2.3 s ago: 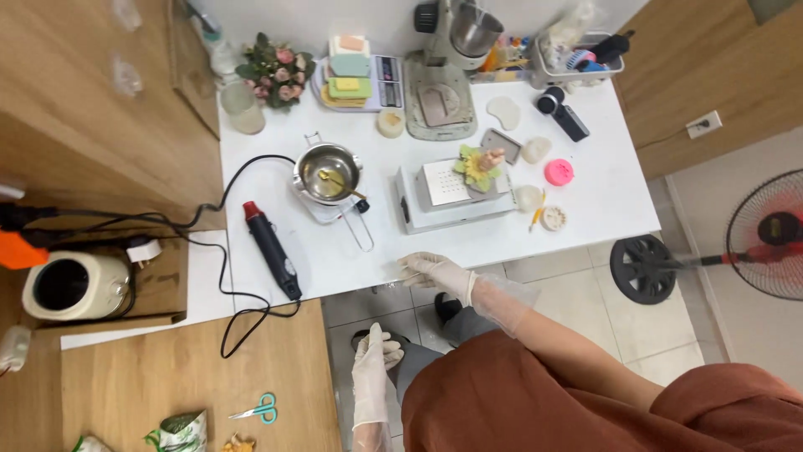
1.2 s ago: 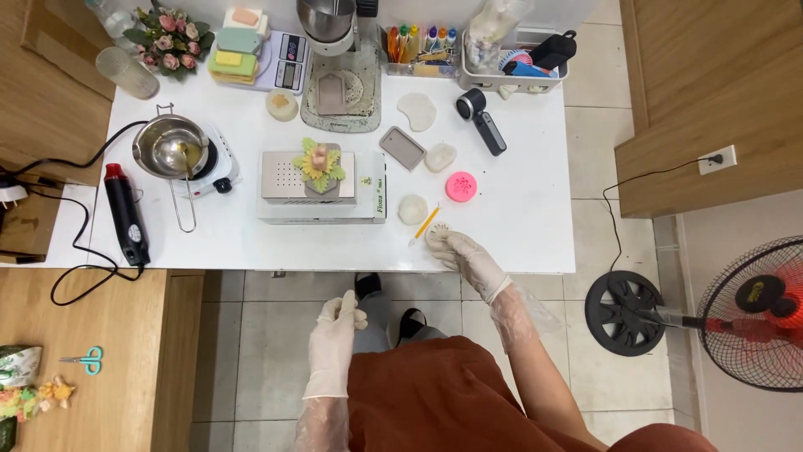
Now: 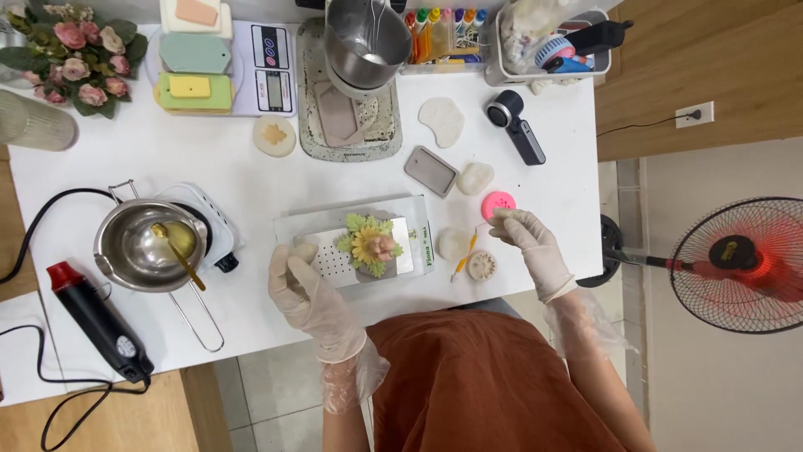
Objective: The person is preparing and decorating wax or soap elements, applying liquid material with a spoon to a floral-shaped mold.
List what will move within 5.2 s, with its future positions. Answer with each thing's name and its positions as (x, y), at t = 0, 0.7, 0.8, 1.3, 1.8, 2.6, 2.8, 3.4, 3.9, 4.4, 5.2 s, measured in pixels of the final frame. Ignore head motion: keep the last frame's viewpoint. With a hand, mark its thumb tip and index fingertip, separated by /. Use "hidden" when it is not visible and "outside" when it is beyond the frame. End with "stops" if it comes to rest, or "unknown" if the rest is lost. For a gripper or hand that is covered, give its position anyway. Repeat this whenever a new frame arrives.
flower-shaped wax figurine with green leaves: (371, 244) (390, 244) (388, 243) (389, 244) (388, 245) (387, 244) (385, 244) (386, 244) (378, 235) (357, 235) (333, 237)
left hand: (298, 262)/(285, 248) (308, 257)/(289, 246) (308, 255)/(289, 245) (307, 256)/(298, 246) (307, 259)/(299, 247) (307, 258)/(295, 246) (307, 257)/(298, 246) (314, 259)/(300, 247) (404, 242)/(378, 209) (363, 249)/(386, 207) (353, 253)/(333, 215)
right hand: (509, 221)/(497, 214) (415, 275)/(399, 243) (415, 268)/(396, 243) (409, 265)/(393, 244) (409, 265)/(394, 243) (407, 266)/(391, 246) (402, 264)/(389, 246) (410, 274)/(400, 232) (471, 252)/(481, 215) (499, 249)/(505, 217) (505, 247)/(510, 221)

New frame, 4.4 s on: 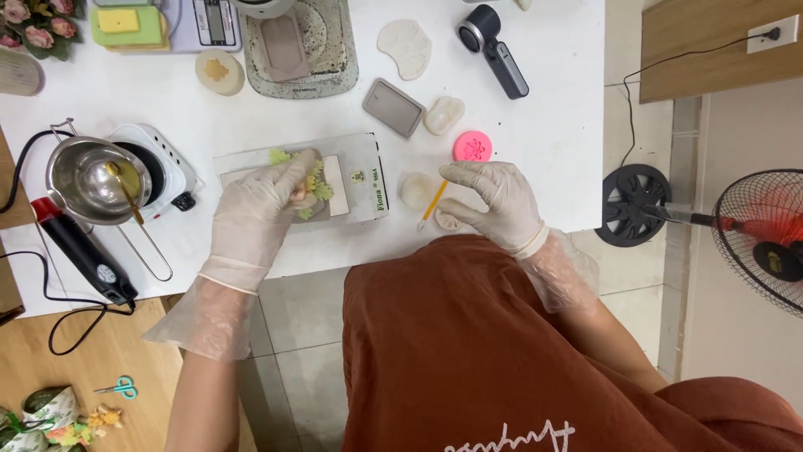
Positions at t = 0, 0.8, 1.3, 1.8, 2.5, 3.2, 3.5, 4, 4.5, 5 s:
flower-shaped wax figurine with green leaves: (301, 185) (276, 184) (304, 198) (356, 193) (464, 172) (421, 154) (298, 232) (369, 185) (360, 180) (250, 232)
left hand: (294, 199)/(313, 156) (286, 203)/(263, 163) (268, 233)/(276, 196) (327, 228)/(343, 199) (405, 203)/(428, 176) (371, 207)/(388, 173) (242, 289)/(257, 241) (319, 258)/(338, 214) (303, 267)/(306, 229) (124, 323)/(140, 286)
right hand: (444, 208)/(447, 172) (453, 206)/(457, 177) (432, 219)/(430, 187) (441, 195)/(425, 161) (494, 126)/(451, 126) (447, 170)/(431, 159) (432, 165)/(418, 151) (370, 280)/(349, 192) (375, 260)/(355, 191) (327, 248)/(321, 185)

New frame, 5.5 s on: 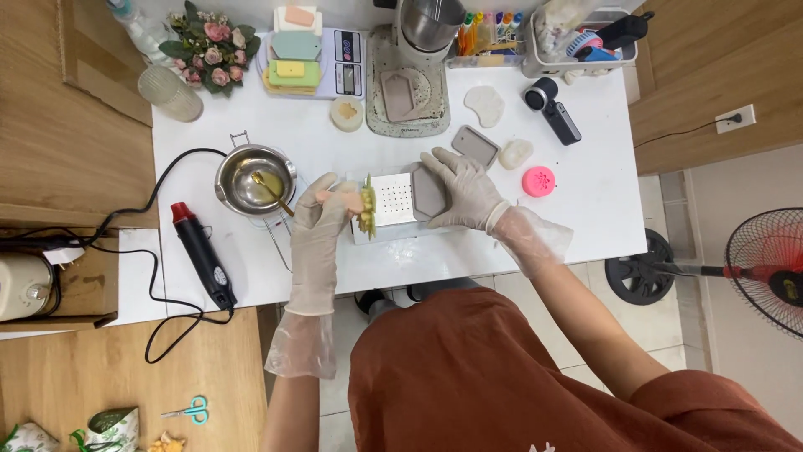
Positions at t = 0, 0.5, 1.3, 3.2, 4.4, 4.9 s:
flower-shaped wax figurine with green leaves: (355, 205) (391, 196) (392, 192) (397, 203) stops
yellow-handled craft tool: hidden hidden hidden hidden (511, 208) (500, 170)
left hand: (334, 196)/(329, 179) (403, 202)/(398, 179) (407, 203)/(403, 184) unknown
right hand: (430, 231)/(425, 154) (445, 231)/(429, 157) (447, 232)/(433, 159) (497, 236)/(502, 241) (508, 192)/(494, 207) (479, 177)/(471, 179)

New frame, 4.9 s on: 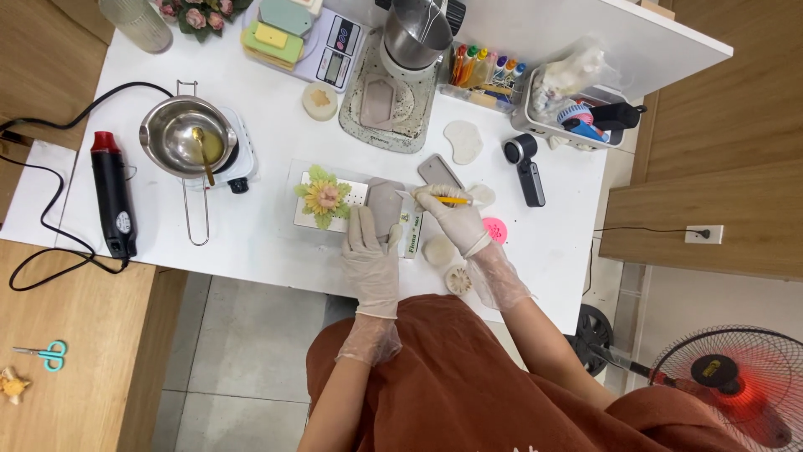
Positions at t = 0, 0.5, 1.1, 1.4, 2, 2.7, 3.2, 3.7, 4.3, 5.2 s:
yellow-handled craft tool: (444, 198) (444, 200) (440, 202) (445, 205) (434, 198) (433, 204) (451, 198) (428, 207) (282, 175) (238, 183)
left hand: (396, 230)/(364, 209) (398, 230)/(366, 207) (400, 228)/(366, 206) (401, 228)/(366, 207) (402, 229)/(368, 207) (402, 228)/(367, 207) (400, 233)/(366, 214) (333, 277)/(290, 269) (218, 206)/(241, 210) (238, 198)/(263, 206)
right hand: (420, 198)/(414, 198) (421, 201)/(417, 199) (417, 204)/(414, 203) (420, 205)/(415, 204) (412, 200)/(407, 199) (411, 208)/(406, 209) (437, 196)/(428, 196) (407, 206)/(397, 208) (267, 163)/(263, 164) (225, 178)/(221, 163)

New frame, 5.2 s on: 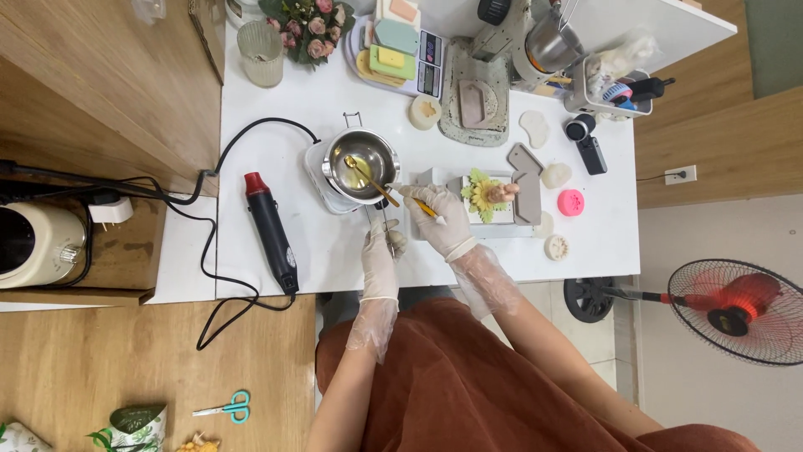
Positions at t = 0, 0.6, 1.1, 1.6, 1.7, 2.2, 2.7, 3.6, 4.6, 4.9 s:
yellow-handled craft tool: (423, 206) (426, 203) (416, 198) (425, 200) (418, 201) (446, 187) (551, 174) (582, 202) (557, 199) (557, 199)
steel melting pot with wire handle: (361, 167) (365, 164) (364, 167) (363, 168) (365, 168) (362, 168) (351, 171) (339, 170) stops
left hand: (375, 220)/(395, 224) (379, 219)/(398, 223) (380, 220)/(399, 226) (379, 221)/(399, 226) (380, 222)/(399, 226) (375, 223)/(395, 227) (358, 226)/(378, 230) (407, 295)/(392, 296) (379, 294)/(369, 298) (380, 267)/(375, 269)
right hand: (408, 204)/(401, 190) (414, 200)/(408, 186) (404, 196)/(399, 183) (409, 195)/(407, 185) (406, 198)/(403, 189) (433, 176)/(420, 181) (552, 158)/(534, 163) (577, 198)/(568, 210) (550, 226)/(559, 166) (520, 234)/(523, 175)

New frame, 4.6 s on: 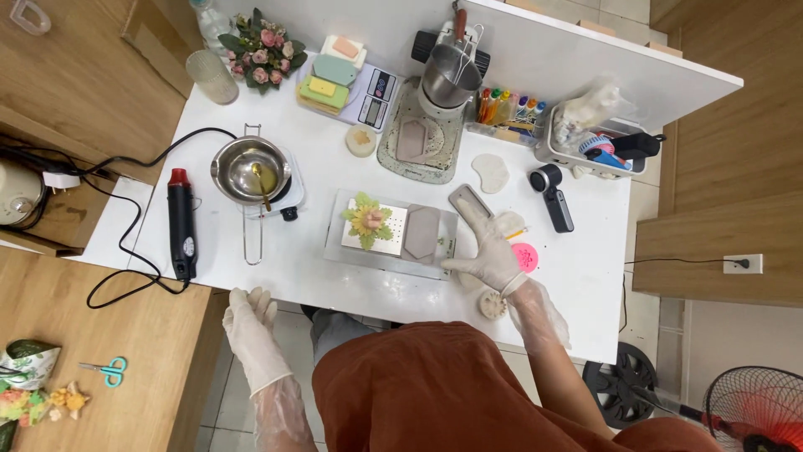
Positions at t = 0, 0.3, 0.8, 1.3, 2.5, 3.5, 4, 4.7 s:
flower-shaped wax figurine with green leaves: (368, 220) (368, 220) (368, 220) (363, 221) (318, 229) (250, 233) (260, 208) (278, 157)
left hand: (235, 290)/(239, 295) (217, 261)/(224, 263) (364, 258)/(352, 204) (373, 240)/(376, 198) (290, 224)/(308, 201) (229, 234)/(248, 208) (263, 220)/(255, 194) (257, 152)/(257, 150)
right hand: (442, 263)/(462, 201) (413, 267)/(423, 205) (391, 264)/(424, 212) (415, 282)/(447, 247) (376, 240)/(379, 202) (328, 214)/(303, 216) (336, 228)/(316, 226) (313, 189)/(289, 186)

